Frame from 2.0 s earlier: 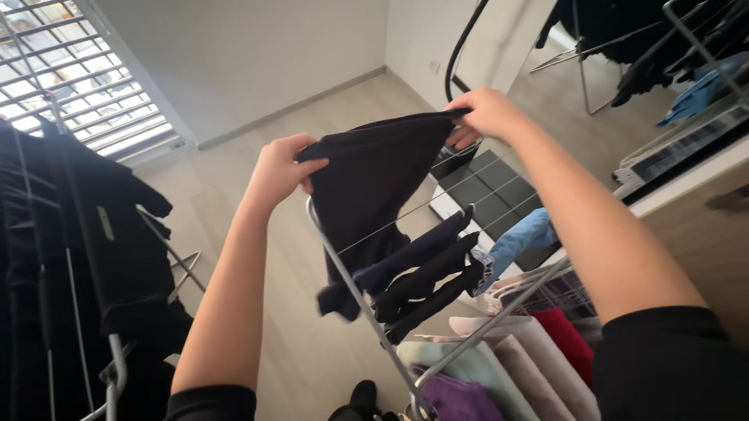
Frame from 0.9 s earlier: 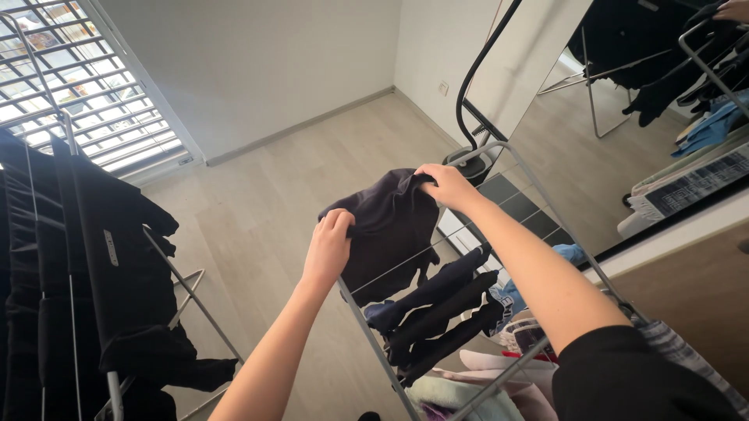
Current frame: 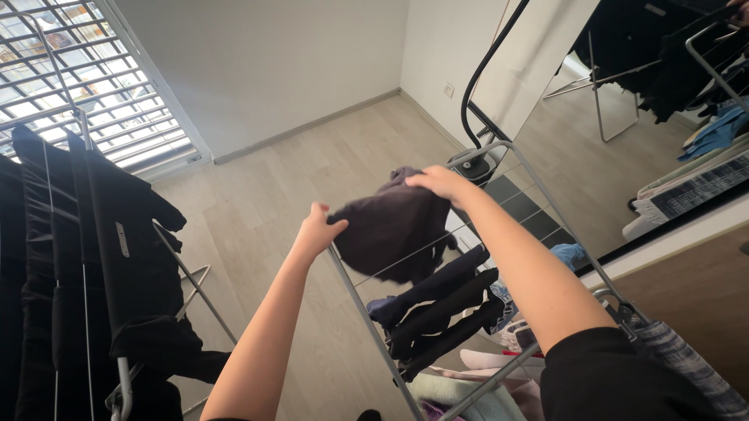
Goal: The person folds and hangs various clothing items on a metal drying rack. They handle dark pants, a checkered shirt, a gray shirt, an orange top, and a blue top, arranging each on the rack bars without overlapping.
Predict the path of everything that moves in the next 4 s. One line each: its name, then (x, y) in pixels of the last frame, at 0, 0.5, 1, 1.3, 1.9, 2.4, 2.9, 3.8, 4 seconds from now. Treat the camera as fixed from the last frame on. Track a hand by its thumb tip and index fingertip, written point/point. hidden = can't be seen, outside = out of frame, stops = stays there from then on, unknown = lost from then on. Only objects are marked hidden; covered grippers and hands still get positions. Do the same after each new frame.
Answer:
black printed T-shirt: (392, 232) (402, 234) (397, 217) (387, 204) (399, 233) (415, 201) (422, 211) (427, 224) (414, 212)
left hand: (348, 222)/(326, 212) (354, 213)/(349, 171) (360, 211)/(364, 217) (324, 209)/(326, 190) (405, 149)/(404, 145) (339, 167)/(347, 152) (279, 199)/(290, 179) (330, 215)/(316, 180) (297, 189)/(294, 184)
right hand: (392, 186)/(407, 180) (433, 218)/(414, 203) (417, 155)/(405, 141) (454, 157)/(445, 119) (414, 146)/(390, 169) (521, 128)/(510, 114) (572, 136)/(577, 115) (600, 137)/(601, 137) (597, 127)/(603, 136)

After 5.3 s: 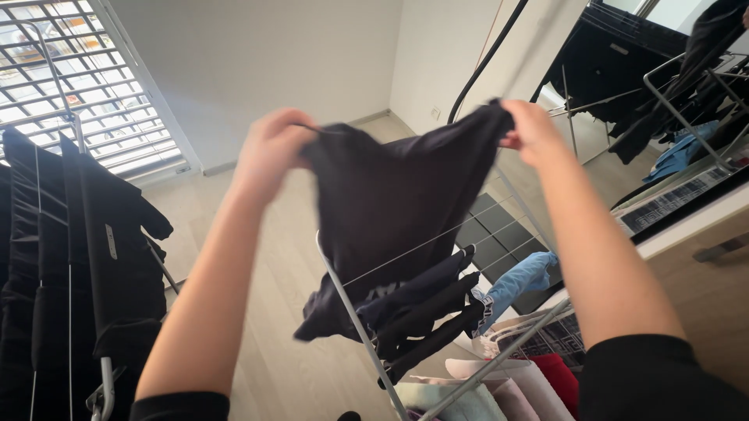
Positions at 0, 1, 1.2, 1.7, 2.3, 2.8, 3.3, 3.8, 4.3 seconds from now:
black printed T-shirt: (389, 210) (395, 218) (397, 219) (405, 203) (404, 199) (395, 185) (386, 186) (375, 174) (363, 180)
left hand: (313, 134)/(316, 130) (409, 147)/(407, 138) (407, 166)/(403, 147) (375, 242)/(353, 222) (381, 179)/(357, 175) (357, 179)/(338, 176) (342, 158)/(315, 149) (299, 110)/(298, 96) (292, 127)/(298, 114)
right hand: (500, 99)/(504, 106) (401, 159)/(394, 121) (413, 146)/(391, 109) (456, 125)/(438, 106) (490, 156)/(481, 153) (485, 107)/(472, 115) (466, 100)/(470, 92) (455, 75)/(452, 72) (425, 80)/(416, 71)

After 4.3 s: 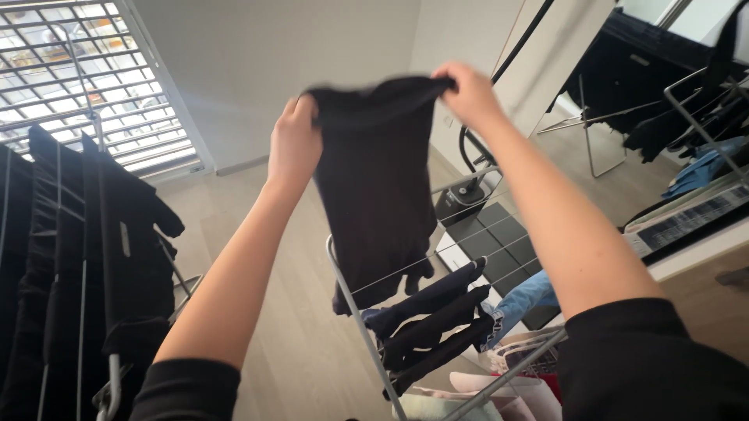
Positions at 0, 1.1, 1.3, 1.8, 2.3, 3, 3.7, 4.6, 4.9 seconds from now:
black printed T-shirt: (374, 187) (386, 243) (387, 241) (395, 206) (414, 179) (423, 226) (416, 238) (420, 245) (420, 249)
left hand: (305, 133)/(312, 120) (387, 153)/(390, 168) (396, 166)/(392, 172) (267, 174)/(273, 165) (251, 134)/(265, 118) (370, 235)/(379, 230) (362, 246)/(361, 244) (345, 259)/(341, 262) (342, 251)/(348, 247)
right hand: (441, 89)/(432, 79) (384, 184)/(388, 171) (403, 162)/(406, 162) (516, 180)/(524, 143) (561, 115)/(559, 92) (470, 167)/(468, 165) (463, 188)/(470, 195) (487, 193)/(491, 190) (495, 188)/(498, 185)

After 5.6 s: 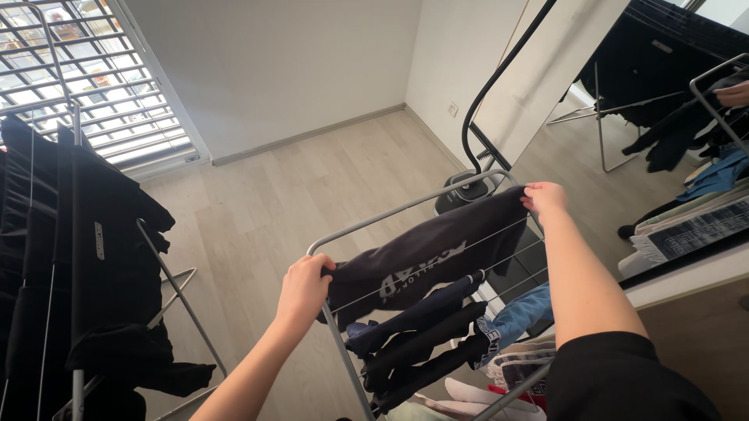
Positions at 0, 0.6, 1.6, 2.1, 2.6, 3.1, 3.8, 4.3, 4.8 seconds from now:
black printed T-shirt: (427, 255) (427, 263) (411, 272) stops
navy boxer briefs: (415, 313) (415, 313) (412, 327) (472, 360) (496, 317) (508, 311) (506, 322) (500, 322) (498, 317)
left hand: (328, 280)/(332, 272) (364, 306)/(356, 309) (445, 305)/(455, 267) (473, 343)/(484, 321) (461, 268)/(472, 245) (524, 251)/(524, 240) (515, 269)/(512, 292) (503, 315)/(483, 305) (503, 374)/(506, 334)
right hand: (526, 188)/(528, 186) (484, 269)/(496, 281) (442, 282)/(435, 279) (524, 342)/(496, 291) (586, 340)/(578, 323) (569, 283)/(578, 282) (542, 334)/(565, 305) (530, 319)/(545, 307) (522, 320)/(515, 331)

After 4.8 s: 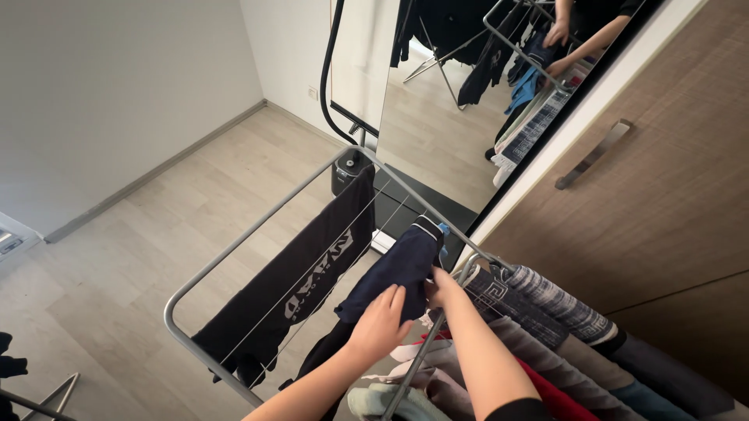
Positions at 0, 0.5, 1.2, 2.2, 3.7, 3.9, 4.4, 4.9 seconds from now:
navy boxer briefs: (396, 275) (404, 265) (373, 272) (374, 281) (439, 281) hidden hidden hidden
left hand: (411, 323)/(402, 288) (402, 291)/(388, 276) (382, 310)/(386, 297) (334, 341)/(345, 300) outside outside outside outside
right hand: (421, 266)/(419, 277) (448, 215)/(450, 217) (417, 235)/(390, 229) (390, 240)/(412, 214) outside outside outside outside

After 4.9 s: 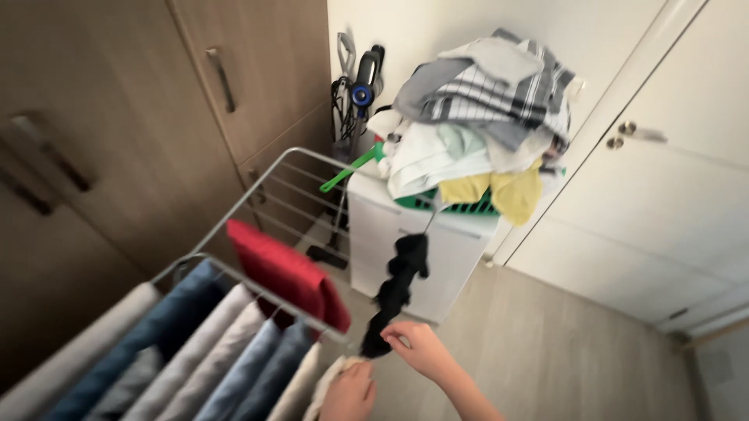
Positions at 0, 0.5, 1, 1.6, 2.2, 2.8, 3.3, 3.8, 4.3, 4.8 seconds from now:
white sock: (491, 57) (491, 57) (498, 53) (406, 131) (304, 228) (339, 260) (352, 281) (362, 256) (336, 288) (336, 292)
left hand: (372, 386)/(368, 377) (395, 309)/(394, 308) (402, 257)/(400, 258) (410, 163)/(371, 127) (287, 245)/(283, 223) (268, 338)/(257, 329) (306, 325)/(282, 322) (368, 288)/(356, 281) (366, 293)/(356, 291) (362, 305)/(364, 306)
right hand: (389, 338)/(382, 339) (483, 133)/(480, 124) (504, 84)/(507, 63) (417, 112)/(404, 107) (351, 211)/(342, 209) (372, 204)/(351, 201) (364, 231)/(357, 219) (375, 215)/(363, 213) (343, 287)/(342, 284) (350, 284)/(350, 291)

